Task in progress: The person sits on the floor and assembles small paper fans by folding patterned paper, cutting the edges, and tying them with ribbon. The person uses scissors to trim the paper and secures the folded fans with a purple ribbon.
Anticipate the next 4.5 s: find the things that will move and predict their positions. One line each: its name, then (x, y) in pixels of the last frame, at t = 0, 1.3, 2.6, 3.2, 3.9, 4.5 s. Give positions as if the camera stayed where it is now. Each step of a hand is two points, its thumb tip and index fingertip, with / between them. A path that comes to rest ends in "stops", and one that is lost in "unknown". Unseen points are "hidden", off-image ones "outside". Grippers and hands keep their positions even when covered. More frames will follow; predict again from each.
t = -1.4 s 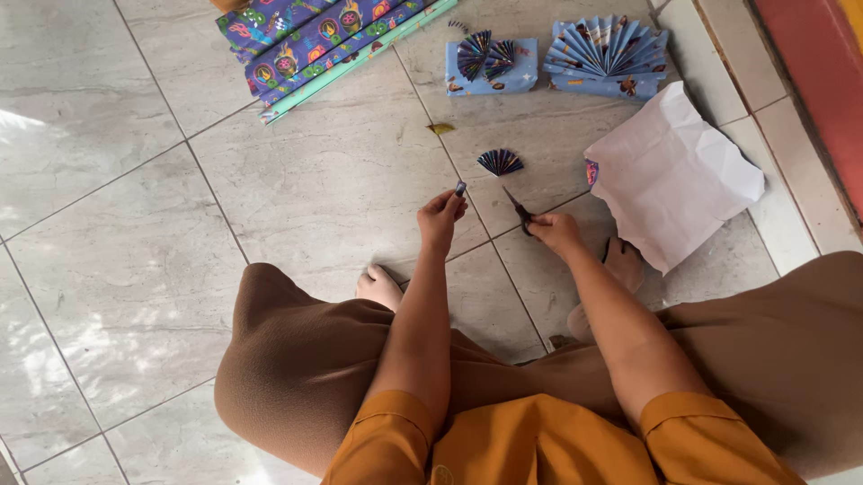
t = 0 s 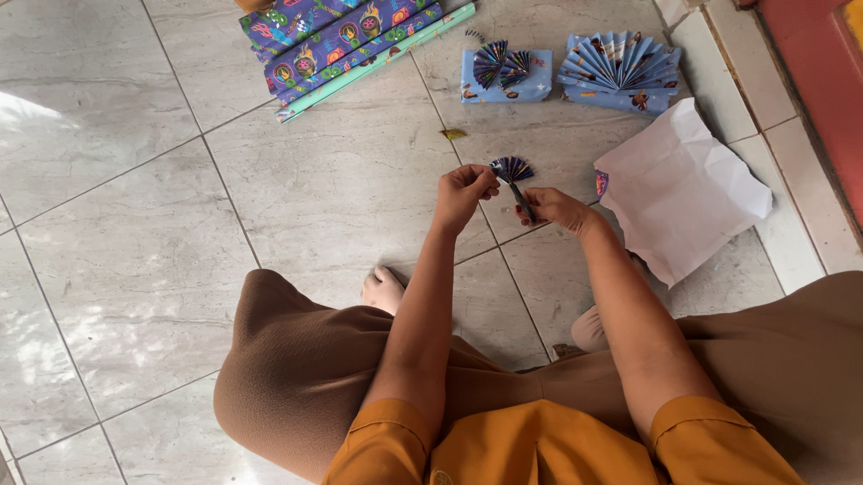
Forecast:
small scissors: (522, 203) (453, 207) (473, 275) (481, 285) stops
multicolored pleated paper fan: (491, 172) (456, 173) (423, 172) (436, 168) (459, 164) (463, 163)
left hand: (490, 171)/(493, 174) (449, 177)/(453, 179) (410, 174)/(427, 171) (420, 168)/(431, 163) (443, 152)/(448, 148) (445, 148)/(452, 145)
right hand: (522, 213)/(519, 211) (477, 213)/(484, 218) (500, 280)/(503, 261) (488, 263)/(486, 260) (491, 152)/(488, 144) (488, 159)/(486, 151)

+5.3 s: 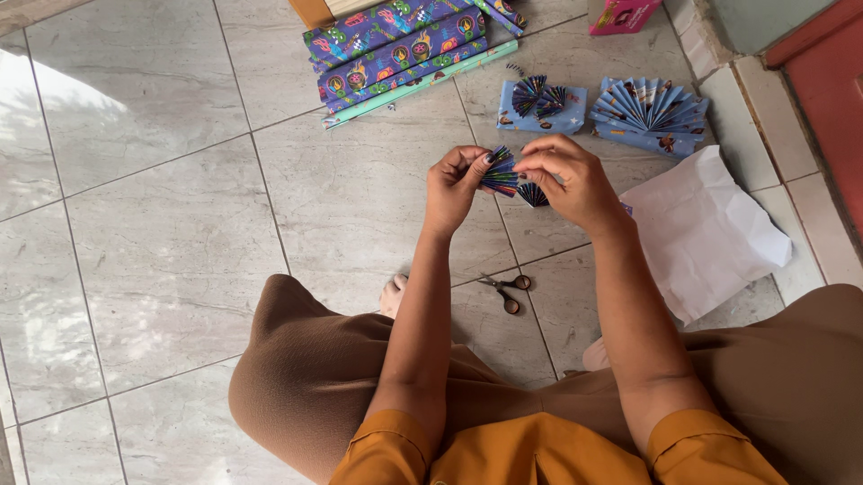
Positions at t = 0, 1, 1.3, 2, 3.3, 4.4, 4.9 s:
multicolored pleated paper fan: (499, 172) (500, 174) (501, 175) (507, 175) (507, 190) (492, 228) (538, 171)
left hand: (486, 158)/(489, 155) (487, 159)/(489, 154) (487, 155)/(490, 153) (502, 184)/(504, 177) (500, 196)/(498, 192) (487, 230)/(487, 230) (528, 175)/(530, 169)
right hand: (524, 170)/(519, 167) (519, 179)/(520, 169) (518, 180)/(523, 170) (522, 178)/(525, 167) (531, 189)/(528, 181) (532, 226)/(533, 225) (575, 139)/(578, 135)

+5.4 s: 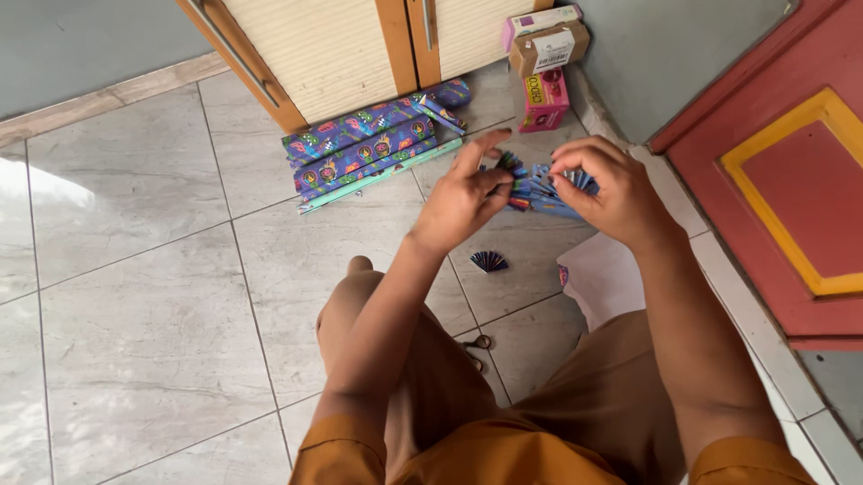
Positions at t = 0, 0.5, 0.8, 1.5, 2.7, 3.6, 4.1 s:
left hand: (510, 193)/(510, 181) (513, 201)/(515, 191) (517, 199)/(516, 197) (516, 203)/(515, 202) (523, 196)/(520, 197) (510, 196)/(510, 190) (514, 197)/(514, 188)
right hand: (553, 179)/(559, 167) (535, 198)/(535, 184) (537, 198)/(537, 185) (535, 197)/(535, 190) (537, 200)/(539, 187) (545, 183)/(530, 177) (548, 180)/(535, 176)

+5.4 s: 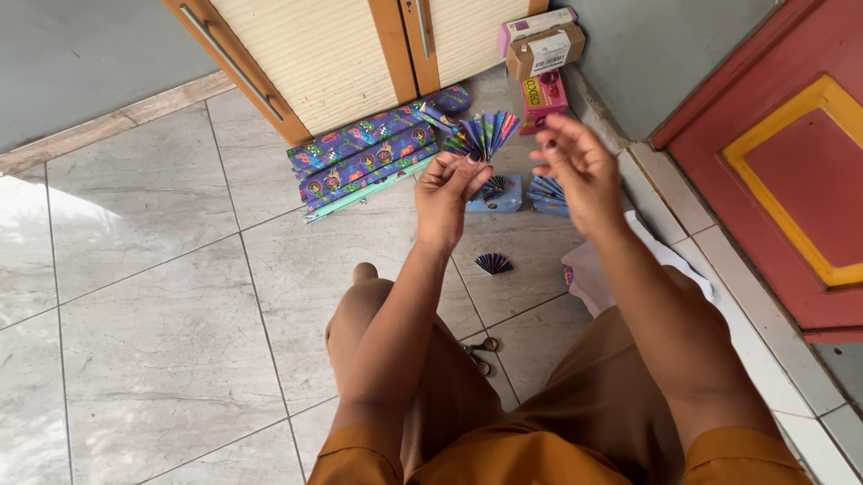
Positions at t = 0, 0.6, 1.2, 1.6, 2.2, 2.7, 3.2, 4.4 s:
multicolored pleated paper fan: (483, 136) (491, 135) (488, 138) (483, 134) (446, 132) (403, 212) (401, 209) (401, 232)
small blue wrapped gift box: (494, 197) (494, 197) (494, 197) (494, 197) (494, 197) (494, 197) (494, 197) (447, 180)
left hand: (468, 160)/(465, 159) (477, 163)/(474, 160) (474, 161)/(471, 157) (473, 163)/(468, 156) (446, 156)/(442, 158) (409, 229)/(405, 229) (407, 226)/(404, 228) (405, 246)/(402, 249)
right hand: (546, 146)/(546, 118) (514, 152)/(511, 140) (509, 155)/(508, 148) (511, 156)/(512, 139) (521, 160)/(515, 152) (496, 171)/(490, 166) (489, 196)/(481, 152) (464, 193)/(455, 164)

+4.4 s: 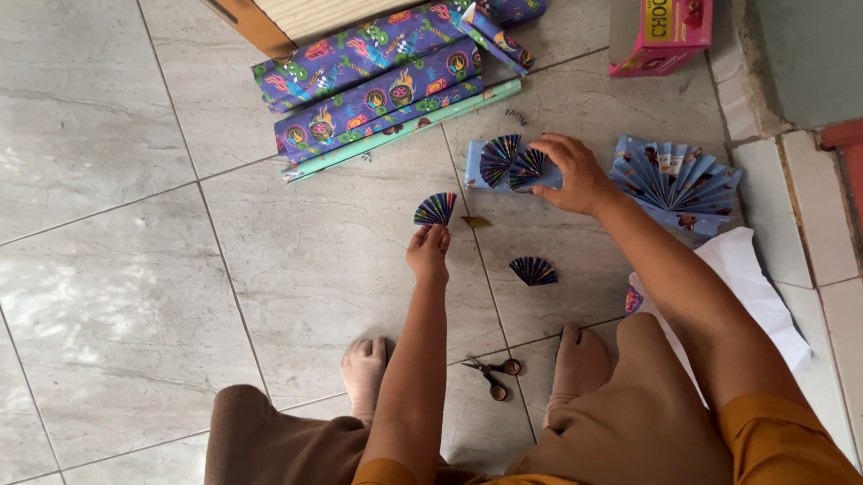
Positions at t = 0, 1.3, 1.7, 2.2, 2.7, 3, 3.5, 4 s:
white-backed wrapping paper sheet: (728, 290) (728, 290) (728, 290) (728, 290) (728, 290) (728, 290) (725, 284) (725, 256)
small blue wrapped gift box: (514, 167) (518, 171) (518, 172) (515, 172) (539, 177) stops
left hand: (437, 226)/(433, 223) (493, 186)/(495, 149) (487, 193)/(476, 158) (467, 187)/(453, 170) (515, 235)/(502, 218) (572, 261)/(559, 237) (629, 280)/(601, 255) (647, 262)/(648, 232)
right hand: (534, 191)/(532, 144) (541, 197)/(533, 149) (537, 193)/(539, 164) (549, 193)/(552, 171) (613, 252)/(610, 233) (656, 295)/(669, 265) (671, 325)/(678, 317) (701, 319)/(708, 315)

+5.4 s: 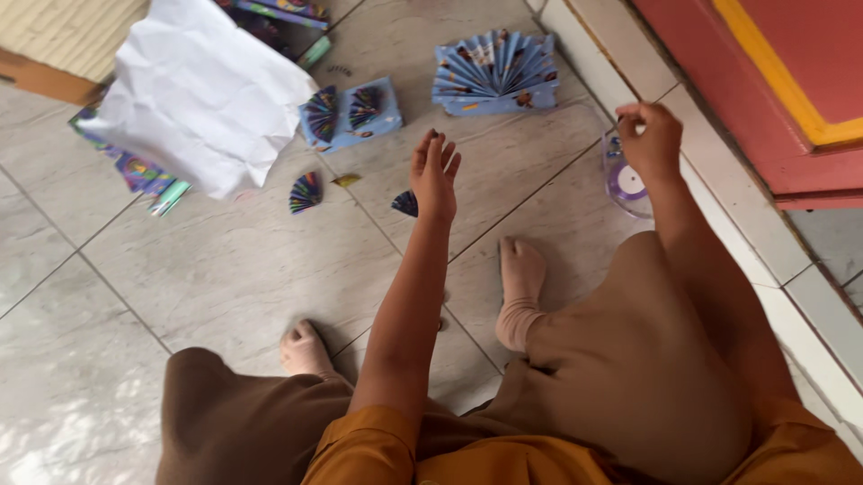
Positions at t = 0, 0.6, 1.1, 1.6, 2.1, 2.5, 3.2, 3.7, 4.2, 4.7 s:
purple ribbon piece: hidden hidden (531, 152) (458, 148) (359, 197) (382, 209) (381, 188) (392, 168) (421, 164) (454, 140)
left hand: (436, 145)/(433, 134) (447, 164)/(444, 158) (456, 175)/(447, 145) (432, 175)/(438, 158) (351, 200)/(364, 195) (338, 207)/(342, 190) (330, 189)/(329, 179) (370, 188)/(369, 167) (409, 188)/(412, 178) (428, 173)/(424, 164)
right hand: (625, 120)/(620, 113) (594, 164)/(595, 155) (537, 154)/(533, 145) (489, 132)/(470, 122) (432, 135)/(419, 131) (403, 183)/(387, 179) (421, 200)/(405, 183) (430, 174)/(411, 158) (450, 134)/(436, 131) (505, 87)/(494, 82)

